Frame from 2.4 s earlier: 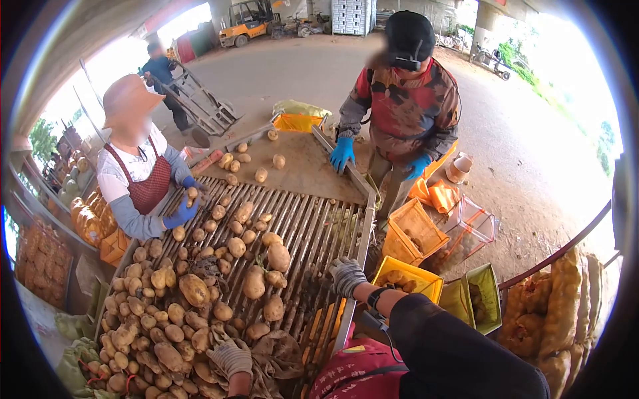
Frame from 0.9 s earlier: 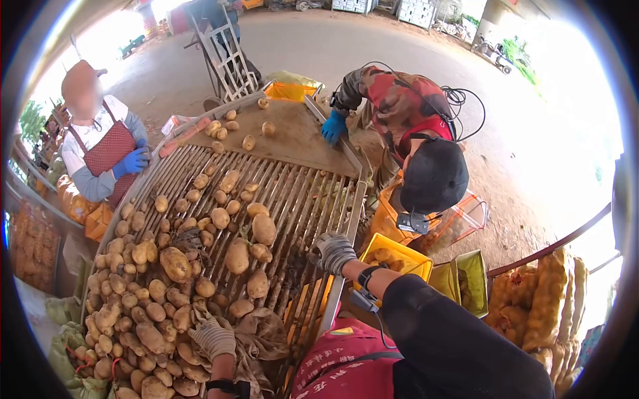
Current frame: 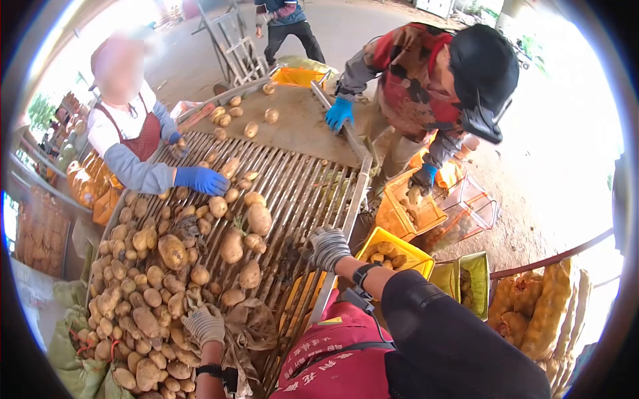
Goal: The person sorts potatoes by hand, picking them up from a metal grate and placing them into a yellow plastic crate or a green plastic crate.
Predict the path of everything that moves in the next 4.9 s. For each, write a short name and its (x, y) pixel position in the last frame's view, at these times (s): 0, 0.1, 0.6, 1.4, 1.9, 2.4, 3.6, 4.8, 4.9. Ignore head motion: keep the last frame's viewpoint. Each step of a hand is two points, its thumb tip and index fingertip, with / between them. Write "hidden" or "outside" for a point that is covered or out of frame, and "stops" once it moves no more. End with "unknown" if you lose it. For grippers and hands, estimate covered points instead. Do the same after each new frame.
large oval potato: (259, 219) (259, 219) (259, 219) (259, 219) (259, 219) (259, 219) (285, 211) (388, 244) hidden
left hand: (212, 307)/(195, 298) (212, 308)/(194, 298) (209, 305)/(202, 310) (214, 310)/(199, 315) (210, 306)/(203, 310) (207, 305)/(194, 301) (211, 308)/(195, 298) (211, 305)/(192, 300) (211, 306)/(187, 294)
right hand: (305, 253)/(314, 239) (304, 252)/(313, 237) (307, 254)/(312, 237) (305, 253)/(312, 239) (305, 256)/(311, 239) (305, 253)/(312, 238) (285, 213)/(283, 197) (412, 234)/(399, 237) (402, 227)/(399, 230)

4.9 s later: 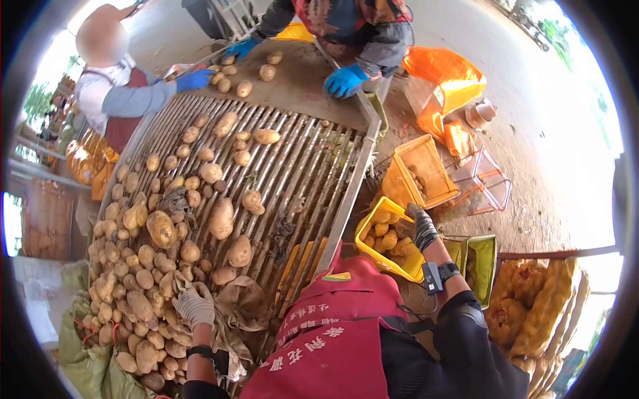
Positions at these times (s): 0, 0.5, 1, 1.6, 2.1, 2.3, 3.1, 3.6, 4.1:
large pear-shaped potato: (221, 218) (221, 218) (210, 233) (396, 211) hidden hidden hidden hidden hidden
very large yellowish muddy potato: (162, 229) (162, 229) (162, 229) (162, 229) (162, 229) (162, 229) (169, 235) (243, 282) (234, 312)
left hand: (201, 286)/(177, 275) (198, 288)/(178, 277) (202, 289)/(183, 276) (203, 288)/(180, 277) (200, 289)/(178, 278) (199, 290)/(179, 278) (202, 287)/(191, 281) (197, 285)/(188, 280) (190, 280)/(180, 272)
right hand: (410, 202)/(407, 204) (239, 223)/(218, 218) (212, 239)/(198, 216) (401, 188)/(394, 187) (396, 183)/(393, 186) (282, 174)/(281, 173) (152, 223)/(158, 231) (226, 265)/(219, 271) (230, 327)/(209, 303)

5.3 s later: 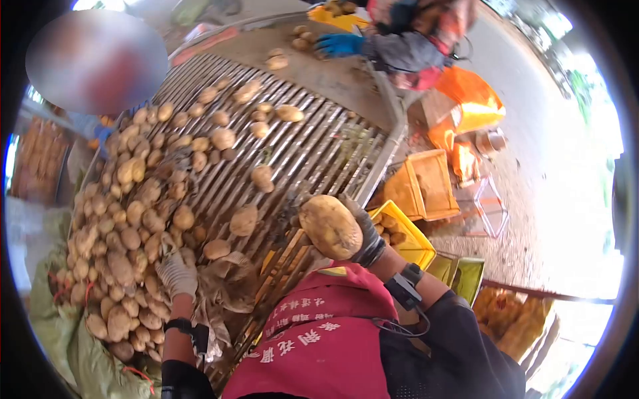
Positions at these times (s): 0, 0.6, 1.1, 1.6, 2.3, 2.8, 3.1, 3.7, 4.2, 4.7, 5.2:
very large yellowish muddy potato: (330, 227) (332, 233) (197, 266) (238, 290) (398, 220) (402, 245) hidden hidden hidden hidden hidden
medium brown potato: (244, 220) (244, 220) (244, 220) (244, 220) (244, 220) (244, 220) (244, 220) (242, 221) (276, 176) (329, 175) (326, 174)
small knobbly potato: (263, 179) (263, 179) (263, 179) (263, 179) (263, 179) (263, 179) (263, 179) (263, 179) (282, 154) (299, 128) (299, 128)
left hand: (187, 254)/(165, 234) (183, 258)/(162, 236) (185, 256)/(172, 235) (184, 257)/(171, 236) (185, 261)/(171, 245) (184, 262)/(172, 248) (183, 256)/(167, 234) (189, 255)/(178, 245) (187, 256)/(182, 251) stops
right hand: (349, 192)/(309, 206) (359, 202)/(315, 211) (196, 287)/(189, 244) (246, 298)/(212, 283) (418, 201)/(390, 196) (417, 241)/(423, 230) (383, 193)/(384, 179) (244, 237)/(226, 214) (270, 180)/(269, 167) (331, 189)/(333, 163) (331, 188)/(336, 163)

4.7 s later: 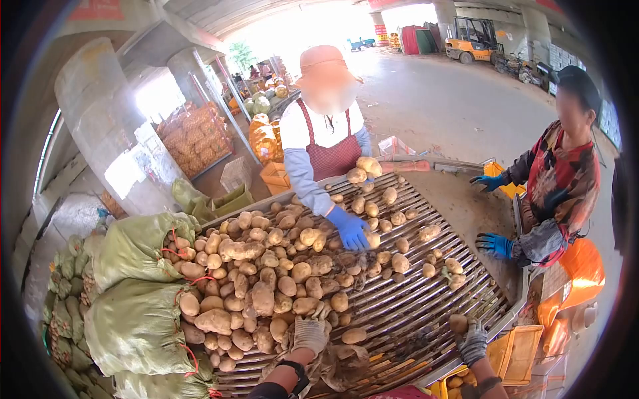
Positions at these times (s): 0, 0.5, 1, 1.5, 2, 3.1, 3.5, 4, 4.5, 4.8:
left hand: (328, 328)/(321, 322) (328, 325)/(321, 321) (326, 328)/(321, 316) (328, 327)/(320, 325) (327, 332)/(321, 319) (328, 326)/(322, 313) (327, 327)/(321, 318) (327, 324)/(323, 309) (325, 326)/(319, 321) (325, 326)/(319, 322)

